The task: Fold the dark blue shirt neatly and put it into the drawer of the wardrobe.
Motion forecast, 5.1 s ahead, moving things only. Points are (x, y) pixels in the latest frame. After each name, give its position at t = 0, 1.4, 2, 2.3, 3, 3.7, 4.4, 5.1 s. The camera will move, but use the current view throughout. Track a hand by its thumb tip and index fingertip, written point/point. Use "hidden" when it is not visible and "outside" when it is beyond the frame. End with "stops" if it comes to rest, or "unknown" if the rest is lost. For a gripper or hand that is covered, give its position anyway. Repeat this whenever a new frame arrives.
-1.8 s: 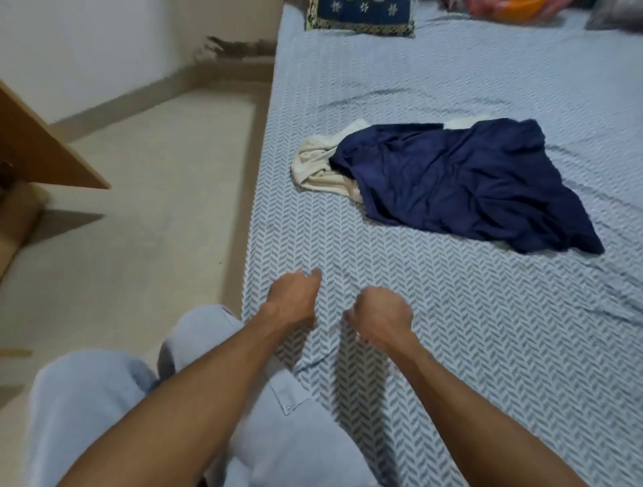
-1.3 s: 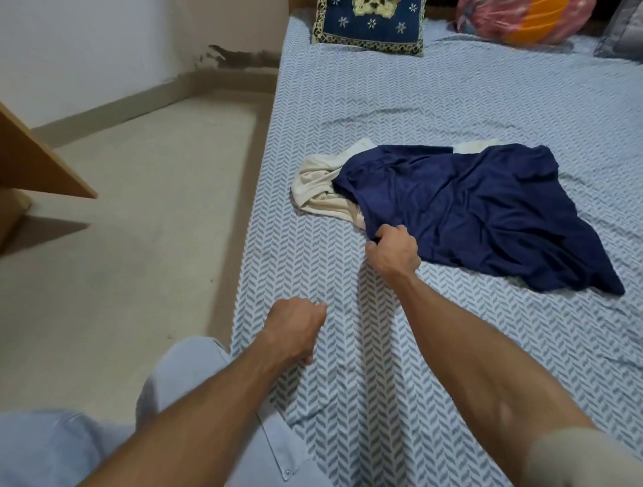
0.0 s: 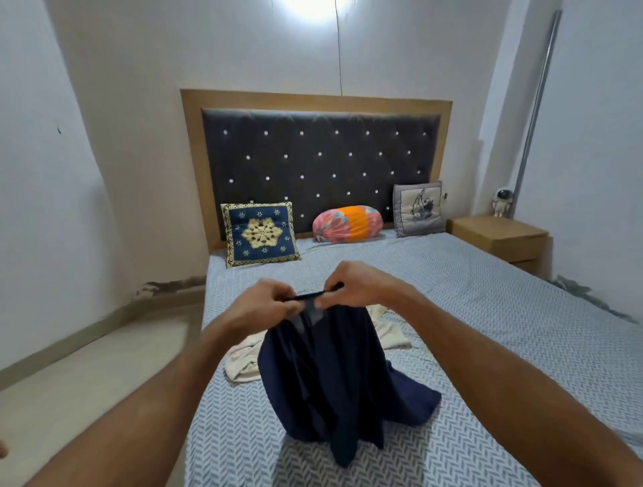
dark blue shirt: (332, 380) (281, 342) (304, 326) (308, 334) (334, 366) (322, 339) (336, 341) (372, 293)
left hand: (302, 306)/(293, 315) (274, 201)/(284, 212) (267, 274)/(242, 301) (239, 253)/(244, 248) (316, 279)/(316, 266) (234, 242)/(243, 246) (286, 256)/(267, 270) (266, 193)/(277, 183)
right hand: (316, 303)/(336, 304) (267, 246)/(281, 239) (330, 210)/(326, 207) (369, 234)/(361, 228) (324, 234)/(312, 234) (371, 258)/(372, 266) (420, 248)/(428, 269) (514, 242)/(501, 233)

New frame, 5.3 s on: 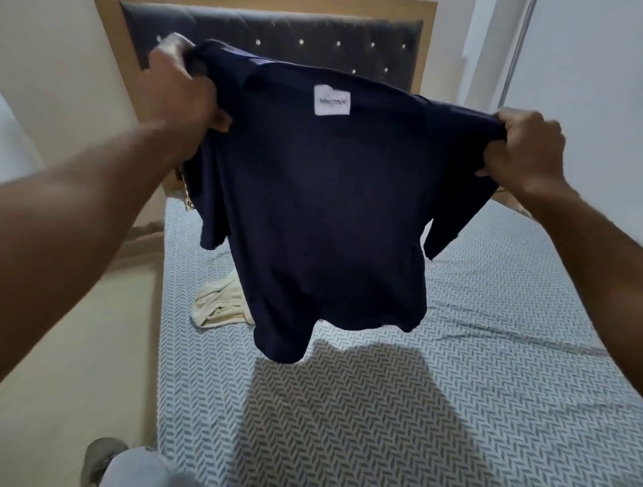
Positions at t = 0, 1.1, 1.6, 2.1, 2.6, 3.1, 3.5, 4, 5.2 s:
dark blue shirt: (330, 201) (293, 88) (300, 262) (316, 357) (318, 367) (322, 381) (315, 374) (298, 371) (301, 376)
left hand: (192, 78)/(205, 66) (167, 17)/outside (213, 309)/(225, 307) (238, 471)/(235, 470) outside outside (213, 441)/(215, 435) (191, 412)/(184, 422) (390, 446)/(394, 437)
right hand: (497, 154)/(484, 132) (423, 59)/(410, 33) (410, 284)/(395, 280) (450, 414)/(432, 398) (413, 473)/(401, 459) outside outside/(283, 476) outside (446, 385)/(461, 383)

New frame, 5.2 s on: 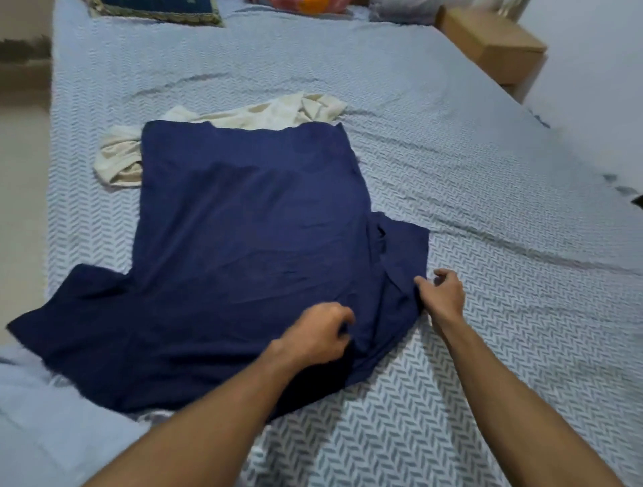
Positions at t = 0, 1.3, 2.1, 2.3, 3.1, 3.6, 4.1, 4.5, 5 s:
dark blue shirt: (251, 256) (279, 247) (308, 242) (307, 244) (288, 254) (273, 229) (268, 230) (280, 246) (266, 255)
left hand: (346, 334)/(350, 325) (405, 338)/(399, 336) (352, 131)/(341, 126) (348, 135)/(337, 127) (294, 168)/(288, 161) (152, 139)/(149, 141) (154, 121)/(148, 126) (99, 214)/(76, 200) (53, 321)/(44, 324)
right hand: (414, 281)/(429, 280) (402, 222)/(404, 226) (391, 217)/(398, 226) (390, 217)/(399, 225) (390, 212)/(395, 225) (259, 206)/(276, 186) (259, 206)/(274, 189) (263, 206)/(281, 184) (89, 398)/(113, 357)

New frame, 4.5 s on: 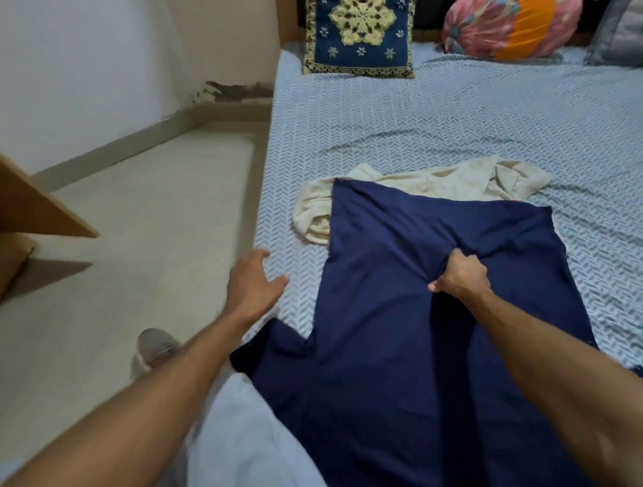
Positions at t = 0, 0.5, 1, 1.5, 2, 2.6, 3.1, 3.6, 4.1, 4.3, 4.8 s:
dark blue shirt: (442, 341) (455, 386) (480, 420) (519, 397) (499, 395) (492, 382) (493, 383) (495, 358) (495, 342) (495, 338) (497, 349)
left hand: (287, 278)/(270, 258) (236, 379)/(229, 378) (298, 365)/(299, 359) (552, 431)/(519, 387) outside outside outside (363, 251)/(359, 253) (386, 184)/(384, 178) (430, 181)/(432, 171) (426, 230)/(415, 211)
right hand: (431, 290)/(455, 267) (254, 482)/(277, 441) outside/(318, 463) outside (492, 426)/(501, 440) (496, 413)/(503, 395) (513, 409)/(517, 387) (425, 372)/(432, 367) (430, 371)/(442, 378) stops

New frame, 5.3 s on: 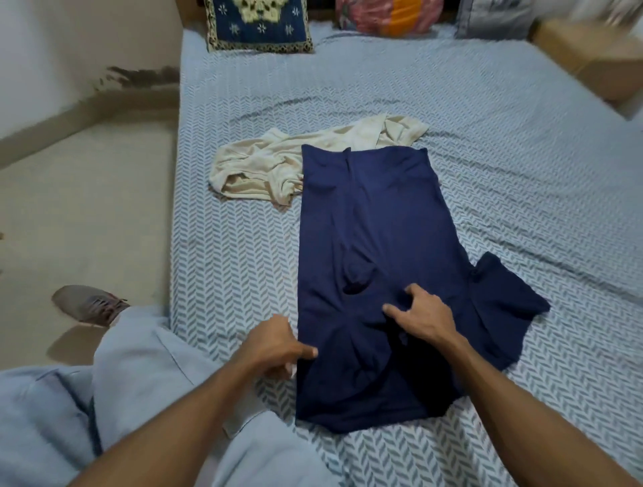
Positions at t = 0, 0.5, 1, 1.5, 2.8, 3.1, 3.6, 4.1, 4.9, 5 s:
dark blue shirt: (387, 276) (385, 279) (387, 283) (388, 277) (368, 280) (367, 279) (367, 281) (351, 271) (362, 269) (362, 269)
left hand: (315, 354)/(288, 364) (312, 399)/(292, 401) (297, 418)/(290, 417) (372, 361)/(363, 347) (356, 322)/(349, 313) (346, 341)/(329, 326) (358, 265)/(351, 256) (400, 181)/(397, 168) (378, 187)/(367, 187) (376, 242)/(362, 237)
right hand: (384, 304)/(405, 294) (424, 312)/(433, 314) (429, 305)/(432, 303) (528, 307)/(542, 311) (452, 365)/(427, 331) (446, 366)/(428, 344) (420, 228)/(421, 230) (418, 222)/(422, 227) stops

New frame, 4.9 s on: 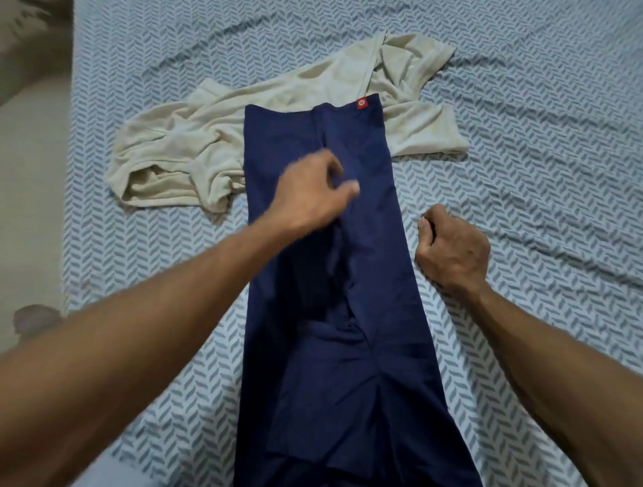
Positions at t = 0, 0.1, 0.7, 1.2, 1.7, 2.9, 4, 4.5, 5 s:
dark blue shirt: (337, 301) (337, 301) (325, 343) (323, 349) (330, 346) (336, 300) (332, 292) (331, 342) (342, 343)
left hand: (355, 182)/(338, 179) (349, 279)/(331, 267) (295, 359)/(277, 366) (269, 434)/(260, 376) (272, 486)/(257, 404) (250, 213)/(236, 227) (258, 115)/(248, 109) (239, 261)/(239, 256) (255, 221)/(241, 210)
right hand: (426, 222)/(432, 228) (423, 223)/(431, 229) (370, 474)/(386, 383) outside/(439, 451) outside/(431, 468) (323, 108)/(322, 120) (366, 121)/(368, 117) (411, 243)/(411, 229) (391, 222)/(395, 197)

